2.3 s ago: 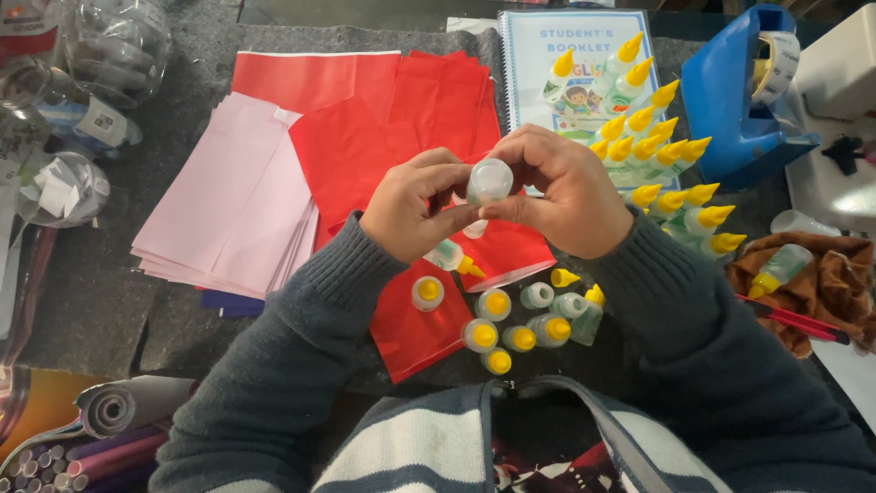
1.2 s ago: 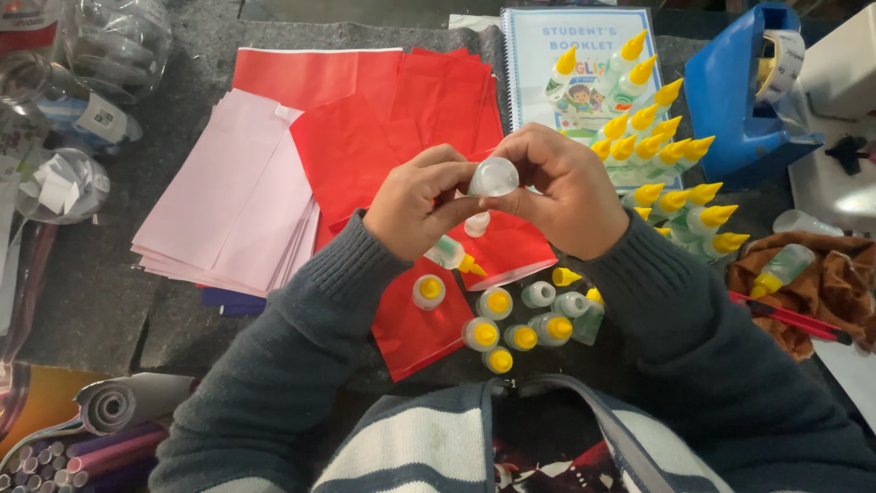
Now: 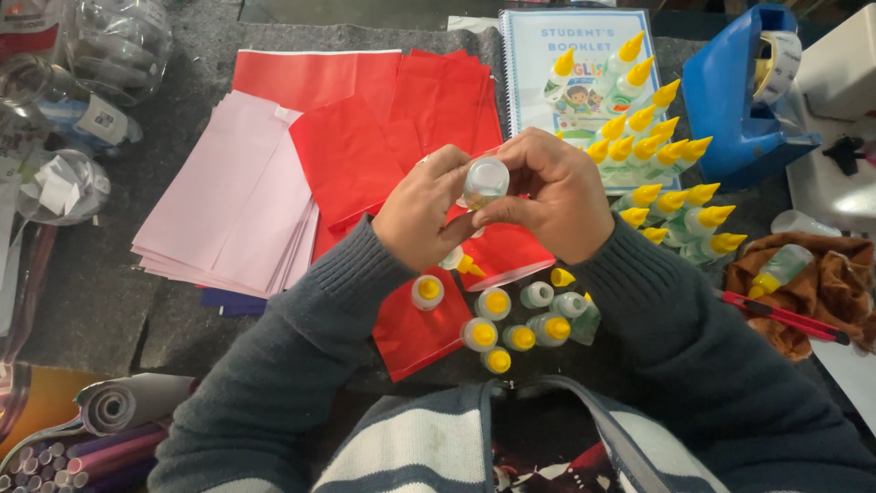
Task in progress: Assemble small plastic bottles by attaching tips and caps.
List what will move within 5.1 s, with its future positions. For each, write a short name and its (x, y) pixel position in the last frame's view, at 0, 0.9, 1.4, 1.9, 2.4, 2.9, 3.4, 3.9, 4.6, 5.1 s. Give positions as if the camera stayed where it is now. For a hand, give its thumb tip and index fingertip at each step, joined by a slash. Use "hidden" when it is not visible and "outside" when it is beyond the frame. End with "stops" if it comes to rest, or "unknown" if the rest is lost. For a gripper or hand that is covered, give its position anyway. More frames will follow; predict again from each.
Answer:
left hand: (479, 226)/(488, 172) (483, 223)/(477, 180) (481, 218)/(471, 204) (482, 219)/(469, 208) (478, 217)/(466, 206) (480, 217)/(480, 202) (479, 219)/(477, 201) (480, 228)/(474, 200) (483, 209)/(477, 175) (476, 207)/(479, 176)
right hand: (477, 222)/(490, 176) (485, 213)/(491, 166) (477, 218)/(488, 170) (480, 215)/(480, 180) (474, 195)/(484, 177) stops

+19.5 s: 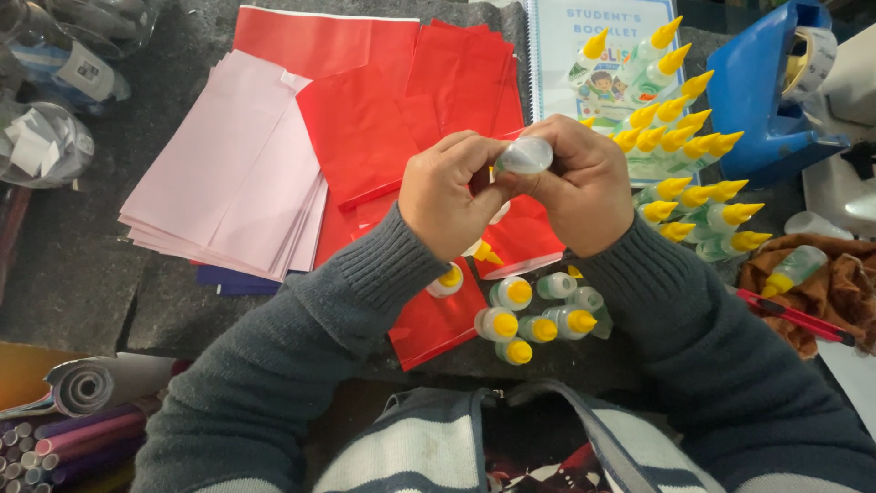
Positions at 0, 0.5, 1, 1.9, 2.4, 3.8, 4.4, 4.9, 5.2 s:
left hand: (508, 188)/(515, 154) (518, 193)/(519, 145) (489, 141)/(472, 115) (520, 190)/(520, 144) (523, 187)/(524, 148) stops
right hand: (508, 170)/(518, 159) (515, 166)/(521, 154) (512, 166)/(524, 150) (522, 154)/(522, 149) (521, 152)/(523, 151) (516, 154)/(520, 152) stops

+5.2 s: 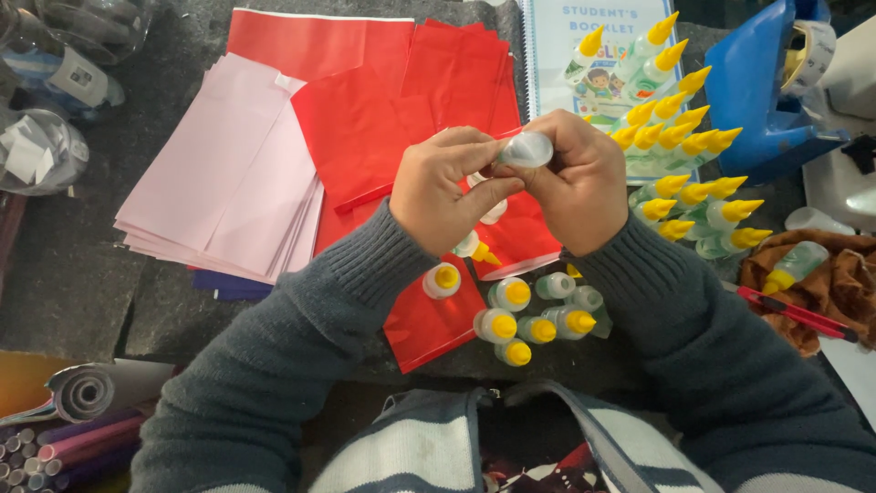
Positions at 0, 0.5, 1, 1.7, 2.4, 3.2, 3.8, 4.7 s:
left hand: (515, 191)/(521, 151) (515, 189)/(519, 149) (514, 187)/(515, 157) (516, 186)/(518, 154) (513, 188)/(517, 152) (517, 190)/(526, 140) (519, 192)/(527, 142) (520, 194)/(522, 133)
right hand: (510, 151)/(516, 151) (510, 152)/(517, 151) (509, 152)/(518, 151) (509, 153)/(517, 152) (510, 151)/(515, 149) (513, 155)/(529, 146) (514, 154)/(526, 145) (510, 169)/(526, 147)

